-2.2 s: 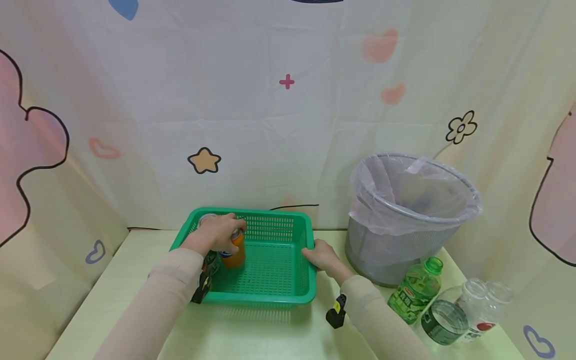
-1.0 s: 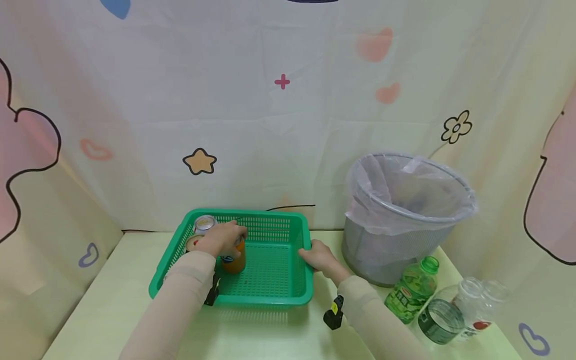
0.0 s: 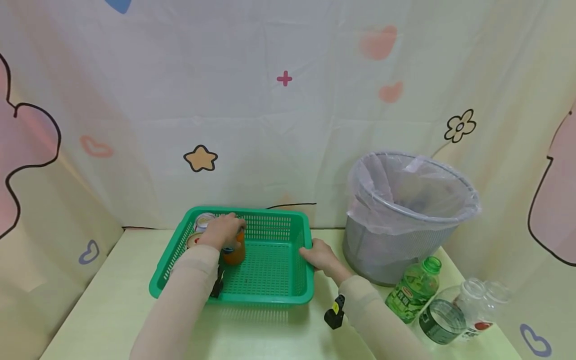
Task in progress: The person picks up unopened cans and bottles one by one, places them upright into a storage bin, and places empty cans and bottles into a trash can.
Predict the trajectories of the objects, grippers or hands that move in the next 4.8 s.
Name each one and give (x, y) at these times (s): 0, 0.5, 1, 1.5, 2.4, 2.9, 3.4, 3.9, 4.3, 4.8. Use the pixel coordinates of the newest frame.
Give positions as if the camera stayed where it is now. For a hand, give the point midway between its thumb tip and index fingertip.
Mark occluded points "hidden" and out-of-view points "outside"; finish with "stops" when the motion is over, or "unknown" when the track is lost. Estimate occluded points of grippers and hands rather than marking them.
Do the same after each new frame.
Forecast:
left hand: (248, 234) (249, 230) (248, 229) (248, 227) (247, 227) (247, 225) (250, 224) (259, 226) (266, 227) (275, 233)

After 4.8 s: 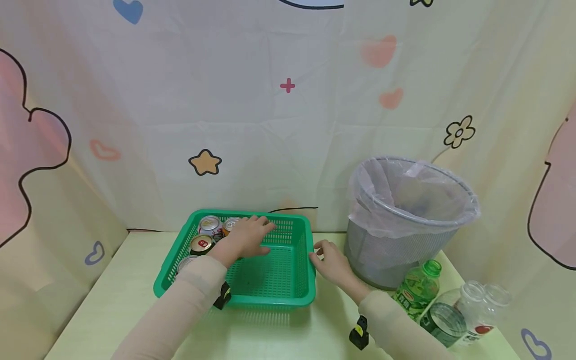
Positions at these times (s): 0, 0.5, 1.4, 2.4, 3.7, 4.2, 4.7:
left hand: (277, 235) (286, 241) (312, 234) (354, 204) (363, 188) stops
right hand: (313, 246) (315, 256) (330, 270) (362, 277) (421, 270) (430, 266) (455, 258)

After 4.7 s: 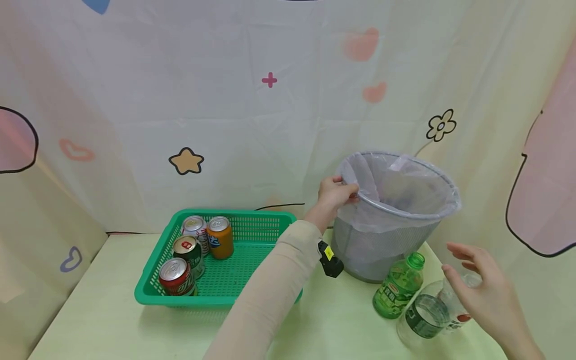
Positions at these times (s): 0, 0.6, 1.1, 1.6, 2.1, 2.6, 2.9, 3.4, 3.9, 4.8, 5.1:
clear bottle with dark green label: (429, 313) (429, 313) (429, 313) (429, 313) (429, 313) (429, 313) (425, 311) (424, 311) (429, 314) (439, 302) (447, 289)
right hand: (436, 250) (455, 255) (458, 268) (456, 278) (446, 280) (435, 281) (428, 282) (427, 285) (431, 283) (442, 265) (449, 252)

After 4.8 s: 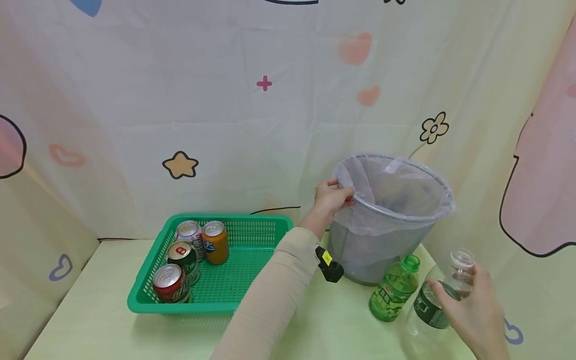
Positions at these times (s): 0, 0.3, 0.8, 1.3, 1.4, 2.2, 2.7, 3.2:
clear bottle with dark green label: (436, 304) (444, 292) (451, 269) (456, 243) (460, 236) (477, 209) (483, 189) (483, 172)
right hand: (438, 267) (445, 253) (454, 230) (460, 203) (463, 196) (476, 164) (483, 144) (485, 126)

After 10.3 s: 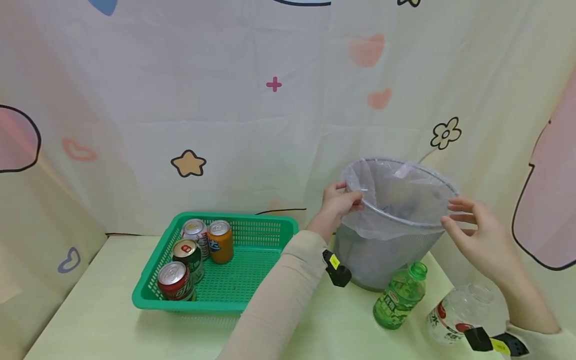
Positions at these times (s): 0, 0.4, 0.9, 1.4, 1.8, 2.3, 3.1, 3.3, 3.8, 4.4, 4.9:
right hand: (436, 209) (442, 222) (439, 231) (430, 240) (421, 249) (411, 259) (407, 270) (405, 271) (401, 273) (402, 271) (408, 265)

